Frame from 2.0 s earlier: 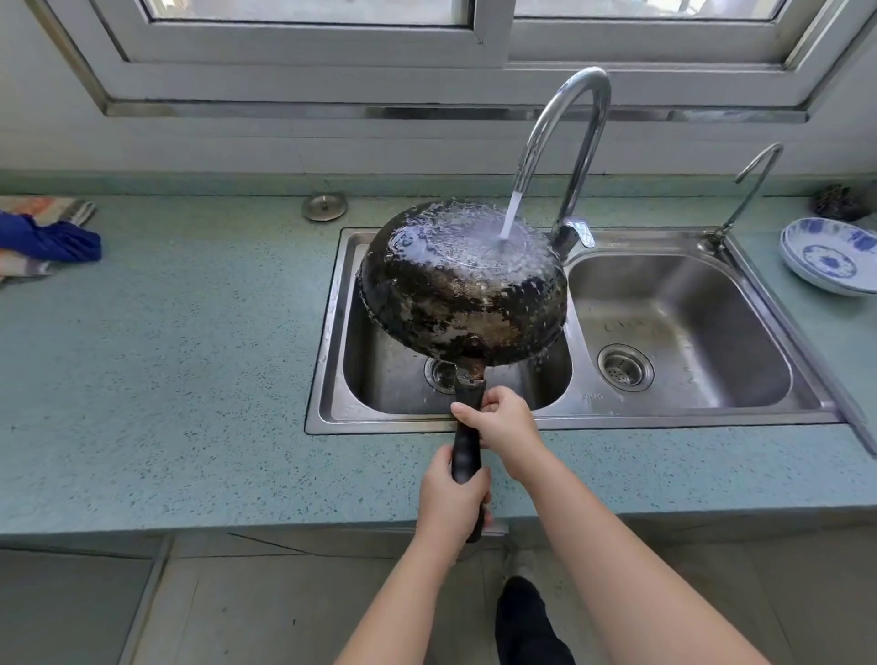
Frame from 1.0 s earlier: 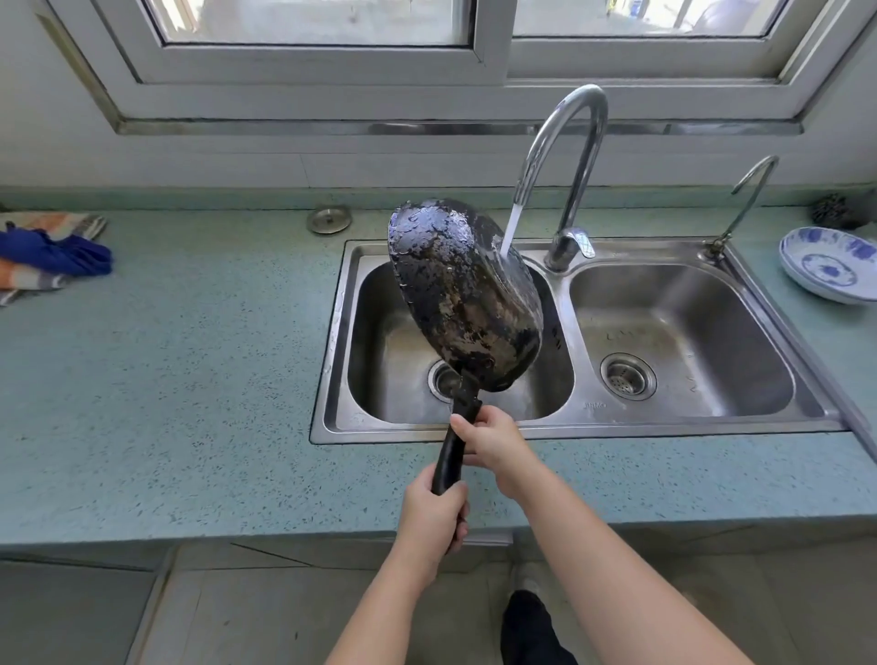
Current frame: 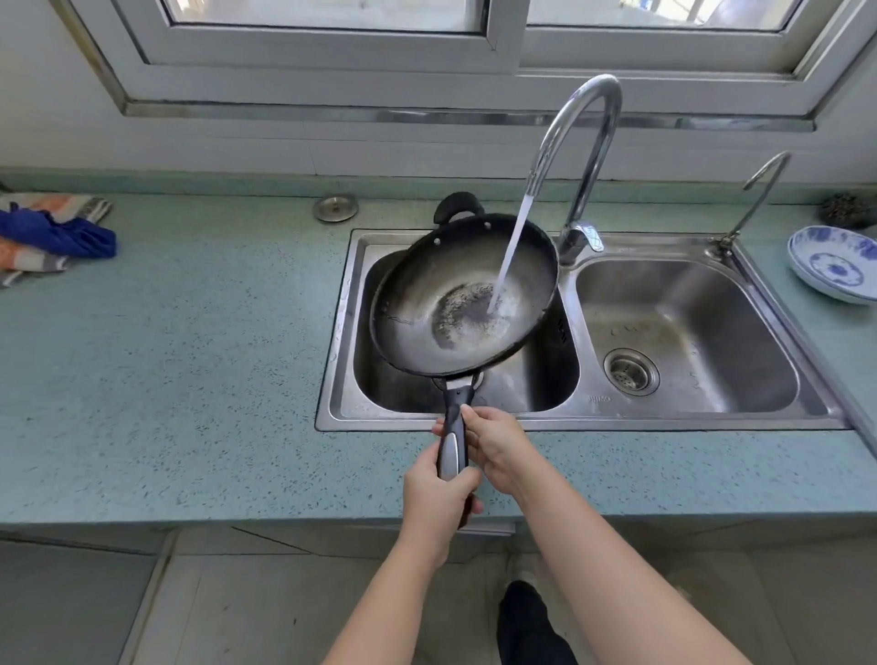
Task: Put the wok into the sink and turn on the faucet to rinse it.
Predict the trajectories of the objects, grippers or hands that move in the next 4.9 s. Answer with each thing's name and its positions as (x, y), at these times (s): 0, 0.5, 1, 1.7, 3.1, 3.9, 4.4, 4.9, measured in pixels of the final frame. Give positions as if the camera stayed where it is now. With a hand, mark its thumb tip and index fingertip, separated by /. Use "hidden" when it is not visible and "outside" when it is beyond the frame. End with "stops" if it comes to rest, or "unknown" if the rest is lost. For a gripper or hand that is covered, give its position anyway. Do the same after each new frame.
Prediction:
left hand: (473, 474)/(476, 453) (484, 479)/(479, 470) (485, 470)/(456, 447) (564, 366)/(540, 356) (546, 343)/(528, 321) (478, 462)/(447, 429) (486, 468)/(471, 451) (496, 463)/(499, 438)
right hand: (461, 406)/(446, 418) (456, 435)/(453, 433) (466, 442)/(469, 429) (596, 318)/(600, 299) (578, 290)/(592, 260) (480, 430)/(479, 424) (453, 451)/(463, 461) (460, 434)/(468, 431)

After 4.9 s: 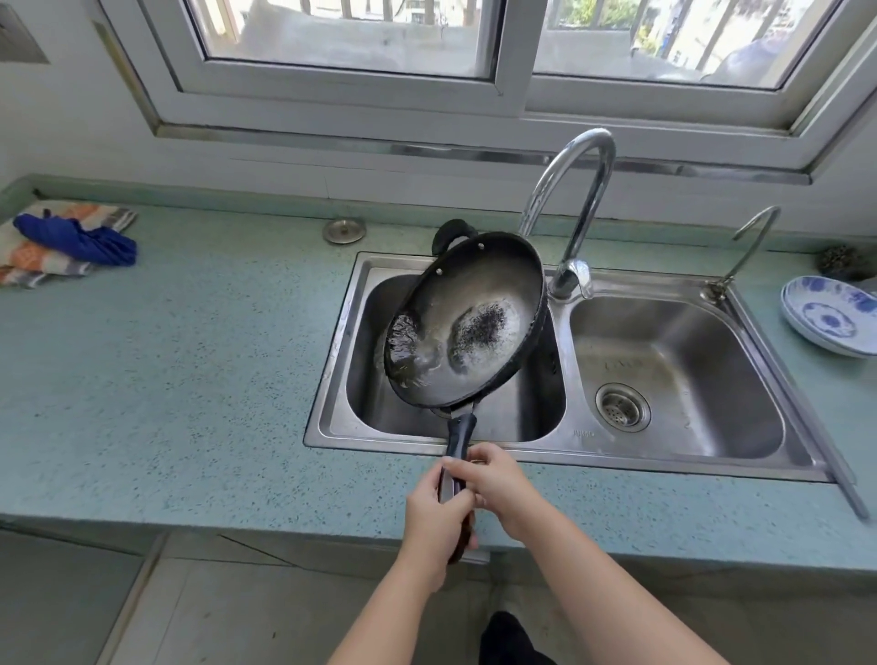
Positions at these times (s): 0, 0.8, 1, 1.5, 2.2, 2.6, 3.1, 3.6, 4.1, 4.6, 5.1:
black wok with long handle: (465, 326) (455, 329) (453, 320) (460, 330) (469, 321) (469, 310) (464, 303) (447, 306) (442, 307) (440, 309) (459, 305)
left hand: (470, 491)/(475, 467) (471, 482)/(442, 433) (469, 472)/(430, 420) (484, 471)/(459, 438) (478, 494)/(485, 469) (472, 488)/(474, 466) (459, 492)/(462, 474) (461, 485)/(458, 479) (456, 482)/(453, 478) (459, 481)/(454, 477) (463, 480)/(460, 479)
right hand: (439, 459)/(449, 457) (450, 453)/(444, 461) (450, 443)/(446, 454) (456, 448)/(456, 460) (464, 436)/(471, 444) (456, 423)/(439, 429) (441, 424)/(438, 427) (438, 427)/(442, 429) (433, 430)/(438, 430) (433, 430)/(440, 430) (440, 430)/(443, 431)

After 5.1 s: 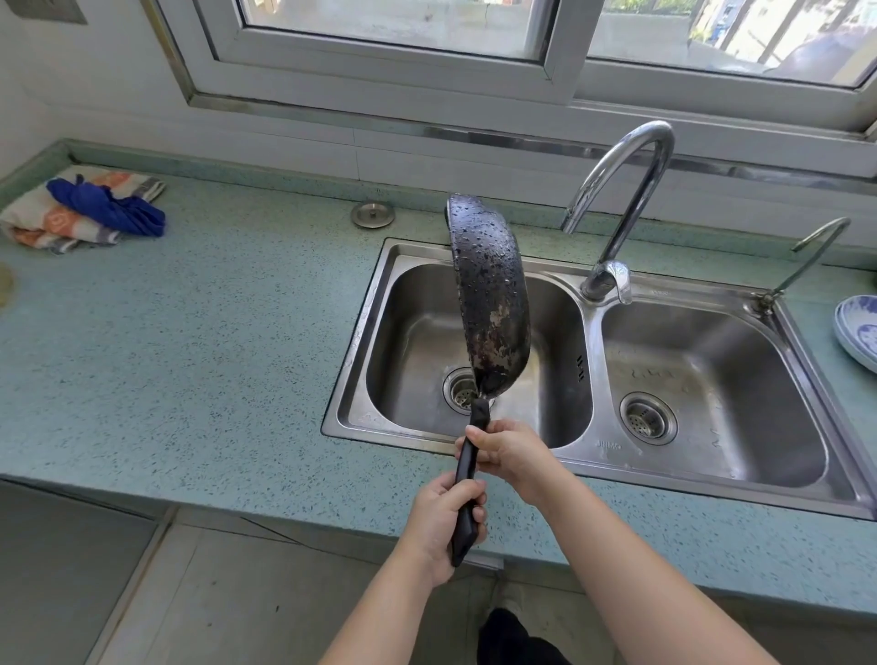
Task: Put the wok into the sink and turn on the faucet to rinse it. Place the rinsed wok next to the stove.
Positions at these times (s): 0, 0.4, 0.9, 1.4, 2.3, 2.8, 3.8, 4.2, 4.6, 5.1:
black wok with long handle: (489, 302) (498, 307) (497, 312) (487, 328) (480, 338) (501, 333) (460, 374) (321, 478) outside hidden
left hand: (485, 486)/(482, 486) (489, 488)/(487, 483) (487, 490)/(483, 486) (492, 493)/(488, 488) (488, 506)/(483, 498) (506, 498)/(503, 487) (540, 577)/(535, 566) outside/(449, 651) outside unknown
right hand: (462, 432)/(466, 432) (470, 435)/(469, 439) (470, 437)/(462, 443) (476, 439)/(455, 448) (461, 469)/(454, 464) (462, 437)/(473, 443) (466, 526)/(471, 517) (384, 629)/(405, 627) outside outside

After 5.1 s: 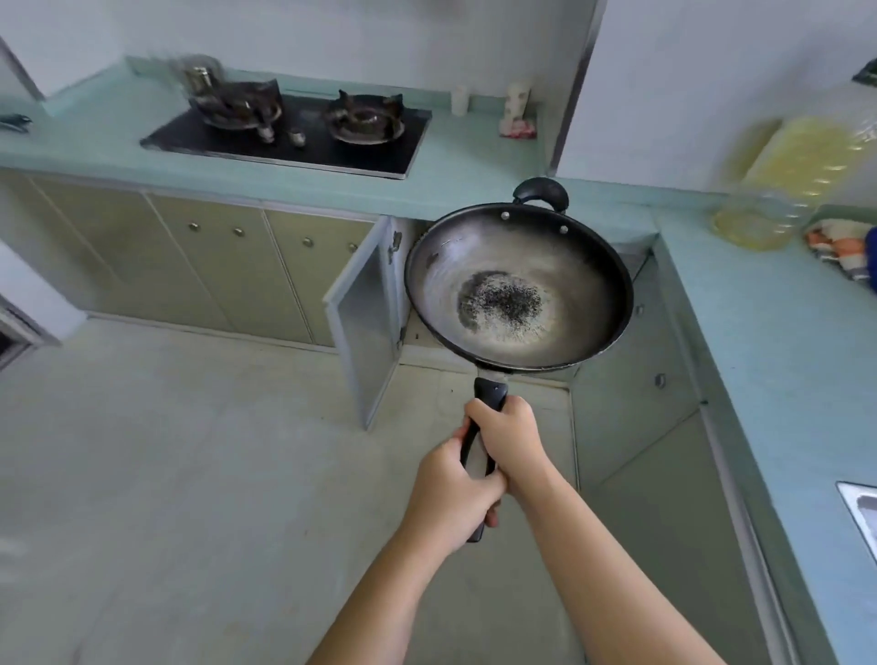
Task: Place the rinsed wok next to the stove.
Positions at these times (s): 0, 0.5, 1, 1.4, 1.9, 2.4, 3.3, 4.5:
black wok with long handle: (518, 292) (274, 247) (151, 165) (117, 127) (65, 98) (34, 72) (75, 56) (80, 51)
left hand: (497, 471)/(499, 415) (288, 416)/(293, 386) (198, 282)/(192, 270) (159, 223)/(158, 213) (93, 181)/(98, 176) (59, 147)/(63, 140) (107, 109)/(105, 103) (123, 94)/(118, 94)
right hand: (468, 411)/(485, 420) (268, 372)/(275, 375) (171, 266)/(176, 277) (134, 216)/(142, 230) (72, 172)/(88, 189) (50, 145)/(51, 148) (94, 114)/(95, 112) (115, 95)/(110, 94)

